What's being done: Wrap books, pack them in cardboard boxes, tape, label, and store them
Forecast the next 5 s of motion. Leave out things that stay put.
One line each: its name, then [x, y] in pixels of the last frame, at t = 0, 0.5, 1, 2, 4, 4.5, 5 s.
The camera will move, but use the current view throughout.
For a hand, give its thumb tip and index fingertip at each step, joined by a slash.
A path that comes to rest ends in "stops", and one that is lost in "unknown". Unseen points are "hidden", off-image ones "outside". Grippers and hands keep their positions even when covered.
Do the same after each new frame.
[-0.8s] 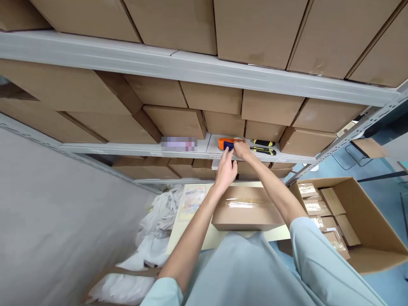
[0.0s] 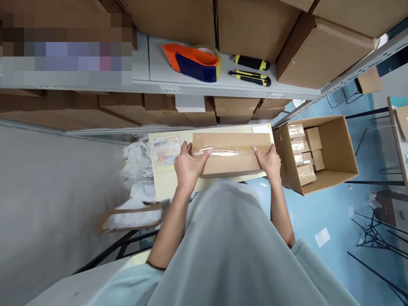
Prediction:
brown cardboard box: [232, 154] [236, 156] [234, 166] [226, 176] [224, 154] [236, 150] [225, 148]
left hand: [212, 149]/[192, 139] [195, 161]/[191, 150] [187, 168]/[191, 157] [186, 175]/[194, 164] [183, 152]/[188, 155] [187, 166]/[193, 161] [176, 165]/[178, 162]
right hand: [254, 148]/[268, 144] [263, 152]/[268, 147] [265, 159]/[270, 153] [264, 168]/[269, 161] [254, 142]/[247, 145] [268, 150]/[261, 147] [276, 153]/[281, 139]

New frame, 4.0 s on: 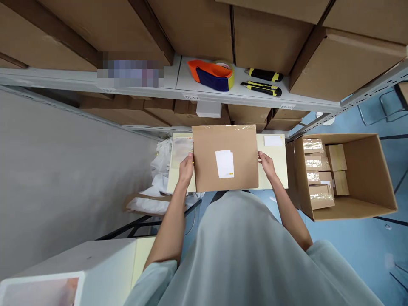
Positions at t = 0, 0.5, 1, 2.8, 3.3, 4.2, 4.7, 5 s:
brown cardboard box: [226, 158] [235, 155] [219, 151] [219, 151] [226, 150] [234, 154] [231, 158] [231, 159]
plastic-wrapped colorful book: [182, 150] [182, 150] [182, 150] [153, 149] [246, 114] [245, 145] [227, 161] [230, 161]
left hand: [192, 151]/[198, 155] [190, 164]/[199, 161] [183, 162]/[188, 160] [137, 157]/[143, 146] [228, 171]/[229, 161] [221, 179]/[224, 167] [207, 183]/[218, 174] [208, 183]/[217, 174]
right hand: [260, 150]/[254, 153] [273, 160]/[268, 157] [277, 164]/[284, 150] [156, 165]/[186, 139] [258, 131]/[258, 126] [256, 142]/[252, 142] [236, 159]/[230, 158] [237, 155]/[229, 152]

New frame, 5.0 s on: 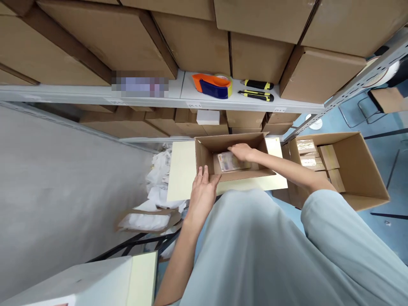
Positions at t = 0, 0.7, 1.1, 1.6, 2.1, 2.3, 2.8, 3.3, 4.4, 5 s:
brown cardboard box: [233, 158] [235, 152] [236, 152] [233, 154] [234, 153] [222, 157] [212, 161] [210, 157] stops
orange and blue tape dispenser: [212, 85] [212, 85] [212, 85] [212, 85] [212, 85] [212, 85] [212, 85] [209, 81] [222, 155] [225, 164]
left hand: [213, 183]/[220, 174] [218, 171]/[208, 153] [221, 155]/[203, 132] [210, 149]/[201, 143] [210, 149]/[206, 141] [196, 154]/[193, 146] [194, 146]/[197, 130] [194, 89]/[199, 76] [188, 169]/[188, 156] [197, 164]/[207, 165]
right hand: [238, 156]/[230, 153] [262, 166]/[260, 156] [256, 155]/[270, 132] [258, 148]/[258, 142] [259, 146]/[258, 143] [250, 149]/[249, 146] [233, 136]/[233, 122] [209, 91]/[210, 82] [214, 174]/[214, 164] [229, 181]/[229, 173]

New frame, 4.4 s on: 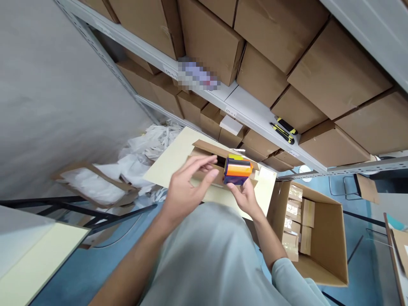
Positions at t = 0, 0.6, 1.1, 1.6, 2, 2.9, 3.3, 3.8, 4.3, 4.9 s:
brown cardboard box: [220, 163] [220, 163] [220, 163] [220, 163] [213, 161] [207, 165] [218, 168] [222, 167] stops
orange and blue tape dispenser: [238, 169] [236, 179] [250, 187] [241, 164] [235, 165] [224, 168] [226, 170] [283, 185] [273, 185] [263, 185]
left hand: [218, 170]/[220, 159] [236, 172]/[240, 177] [187, 153]/[184, 156] [186, 151]/[185, 155] [184, 152]/[184, 155] [186, 156]/[184, 146] [209, 184]/[207, 150] [214, 176]/[205, 149] [215, 177]/[206, 153] [213, 178]/[206, 153]
right hand: [227, 183]/[228, 174] [236, 197]/[238, 189] [252, 197]/[253, 193] [241, 169]/[245, 169] [232, 169]/[239, 170] [220, 170]/[228, 173] [223, 176]/[230, 176] [283, 188]/[289, 190] [277, 191]/[281, 190] [267, 191]/[268, 193]

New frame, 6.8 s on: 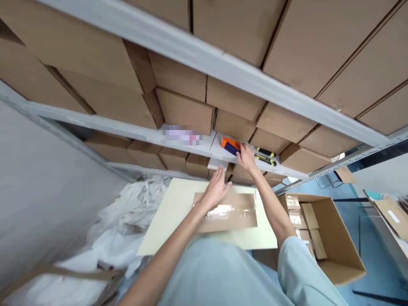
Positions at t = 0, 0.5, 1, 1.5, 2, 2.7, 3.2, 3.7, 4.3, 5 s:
brown cardboard box: [226, 212] [227, 209] [225, 210] [221, 199] [214, 212] [211, 208] stops
orange and blue tape dispenser: [233, 147] [233, 148] [233, 148] [233, 148] [233, 148] [233, 148] [231, 148] [235, 185] [267, 242] [290, 263]
left hand: [228, 183]/[224, 168] [220, 211]/[193, 205] [207, 209]/[197, 210] [197, 209]/[191, 201] [179, 240]/[181, 230] [172, 220]/[178, 215] [213, 170]/[213, 173] [227, 211]/[227, 207] [263, 263]/[255, 246] outside/[328, 304]
right hand: [239, 154]/[241, 146] [243, 210]/[258, 203] [254, 204]/[256, 203] [245, 213]/[247, 214] [235, 238]/[234, 238] [240, 221]/[239, 221] [232, 154]/[235, 148] [234, 194]/[235, 189] [266, 261]/[256, 246] [292, 272]/[288, 269]

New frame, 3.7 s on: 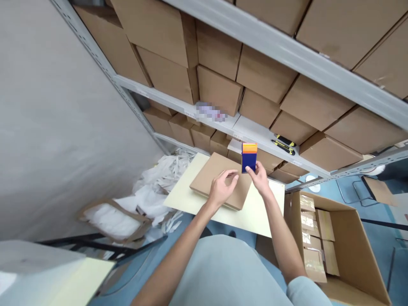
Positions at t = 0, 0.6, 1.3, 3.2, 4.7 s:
orange and blue tape dispenser: [249, 158] [270, 214] [291, 239] [290, 244] [256, 213]
left hand: [237, 176]/[238, 174] [263, 226]/[259, 209] [304, 273]/[325, 269] [269, 272]/[298, 263] [227, 200]/[221, 195]
right hand: [247, 165]/[249, 163] [266, 228]/[259, 215] [292, 248]/[288, 243] [294, 253]/[289, 257] [255, 220]/[259, 217]

